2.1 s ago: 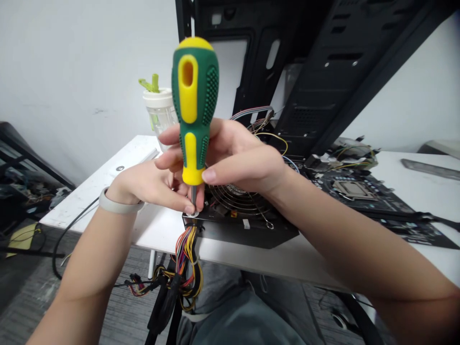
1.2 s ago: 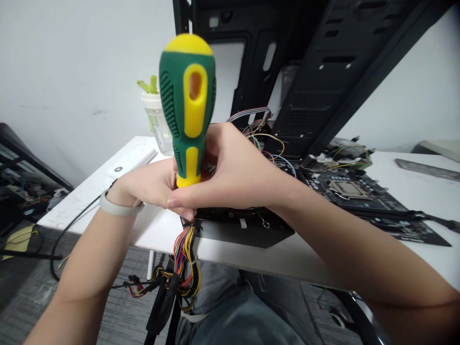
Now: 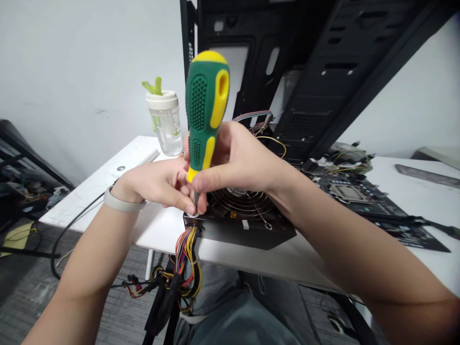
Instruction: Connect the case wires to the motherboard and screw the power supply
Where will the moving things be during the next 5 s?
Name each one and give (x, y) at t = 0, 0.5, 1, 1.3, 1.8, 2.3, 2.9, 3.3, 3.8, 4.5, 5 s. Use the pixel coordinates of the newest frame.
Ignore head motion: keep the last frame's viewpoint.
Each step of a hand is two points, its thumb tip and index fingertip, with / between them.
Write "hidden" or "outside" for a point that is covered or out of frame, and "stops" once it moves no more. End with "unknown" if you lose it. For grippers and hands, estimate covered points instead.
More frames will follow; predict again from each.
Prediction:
green and yellow screwdriver: (204, 123) (204, 122) (207, 129) (205, 128) (189, 127) (190, 126) (191, 128) (169, 132) (193, 128) (188, 122) (201, 128)
left hand: (197, 218)/(200, 214) (200, 223)/(198, 213) (201, 217)/(197, 204) (204, 222)/(198, 211) (198, 217)/(194, 214) (202, 214)/(191, 206) (200, 220)/(197, 215) (200, 226)/(193, 214) (201, 220)/(194, 204) (207, 215)/(197, 215) (202, 213)/(193, 203)
right hand: (179, 186)/(179, 164) (169, 176)/(190, 167) (198, 187)/(162, 150) (184, 200)/(180, 171) (168, 185)/(181, 170) (182, 182)/(160, 155) (176, 198)/(182, 174) (166, 203)/(180, 179) (196, 185)/(156, 147) (169, 179)/(185, 170) (181, 201)/(188, 180)

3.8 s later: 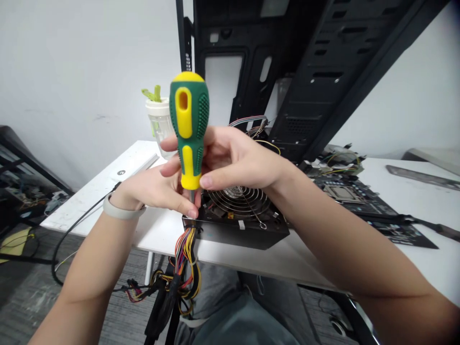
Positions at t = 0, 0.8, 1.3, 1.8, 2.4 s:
green and yellow screwdriver: (190, 136) (186, 130) (197, 136) (203, 135) (198, 138)
left hand: (199, 221)/(193, 206) (204, 216)/(195, 216) (199, 215)/(191, 205) (204, 213)/(193, 202) (205, 221)/(195, 205)
right hand: (194, 188)/(156, 153) (169, 182)/(184, 174) (180, 203)/(186, 184) (187, 197)/(171, 173) (192, 195)/(161, 164)

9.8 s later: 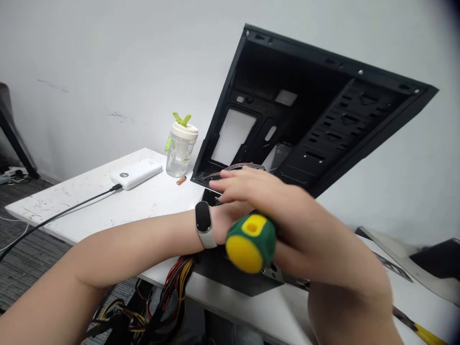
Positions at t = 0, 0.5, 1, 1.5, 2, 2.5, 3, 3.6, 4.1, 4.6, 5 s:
green and yellow screwdriver: (252, 243) (296, 199) (276, 200) (280, 190) (270, 192) (267, 193) (268, 193) (268, 195) (265, 197) (266, 197) (273, 193)
right hand: (253, 223)/(217, 212) (283, 211)/(288, 211) (270, 220)/(275, 214) (266, 210)/(275, 203) (260, 208)/(265, 204) (259, 209)/(263, 205) (259, 210)/(265, 206) (260, 212)/(265, 208) (257, 214)/(264, 210) (258, 214)/(265, 211) (264, 209)/(268, 207)

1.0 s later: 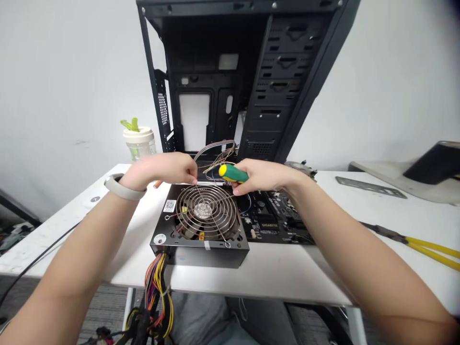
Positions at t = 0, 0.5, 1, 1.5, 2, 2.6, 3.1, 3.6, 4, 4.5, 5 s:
green and yellow screwdriver: (234, 173) (234, 163) (229, 168) (227, 170) (228, 170) (228, 172) (226, 175) (226, 175) (230, 168) (236, 163) (242, 157)
left hand: (191, 183)/(189, 185) (184, 186)/(176, 189) (184, 188)/(177, 189) (183, 186)/(176, 185) (183, 187)/(176, 185) (185, 190)/(180, 188) (186, 189)/(180, 185) (186, 192)/(182, 184) (186, 194)/(184, 183) (208, 223)/(221, 177) (209, 222)/(219, 180)
right hand: (234, 195)/(238, 187) (227, 186)/(234, 177) (224, 187)/(228, 181) (224, 187)/(228, 182) (225, 189)/(230, 183) (225, 191)/(230, 184) (223, 193)/(229, 187) (224, 193)/(230, 187) (225, 187)/(231, 183) (229, 182)/(231, 180) (233, 177)/(238, 174)

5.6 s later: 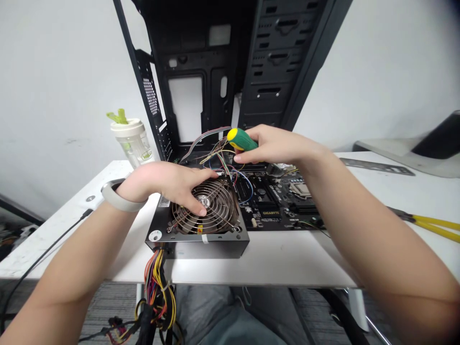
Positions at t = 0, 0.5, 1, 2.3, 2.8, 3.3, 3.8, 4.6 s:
green and yellow screwdriver: (242, 142) (243, 141) (243, 141) (235, 201) stops
left hand: (206, 215)/(215, 173) (206, 215)/(216, 173) (206, 215)/(216, 174) (178, 190)/(182, 180) (182, 197)/(184, 188) stops
right hand: (231, 163)/(242, 160) (232, 162)/(243, 160) (234, 162)/(245, 159) (228, 203)/(221, 204) (225, 204)/(220, 206) (226, 203)/(222, 206) (225, 203)/(224, 209) (224, 204)/(228, 210)

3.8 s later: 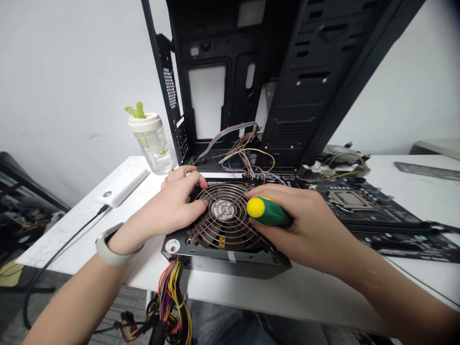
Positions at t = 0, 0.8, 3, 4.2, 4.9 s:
green and yellow screwdriver: (270, 213) (270, 210) hidden (334, 232) (258, 241)
black power supply with cable bundle: (224, 226) (224, 226) (223, 201) (220, 217) (185, 204)
left hand: (202, 201)/(204, 191) (203, 200)/(206, 190) (196, 205)/(212, 200) unknown

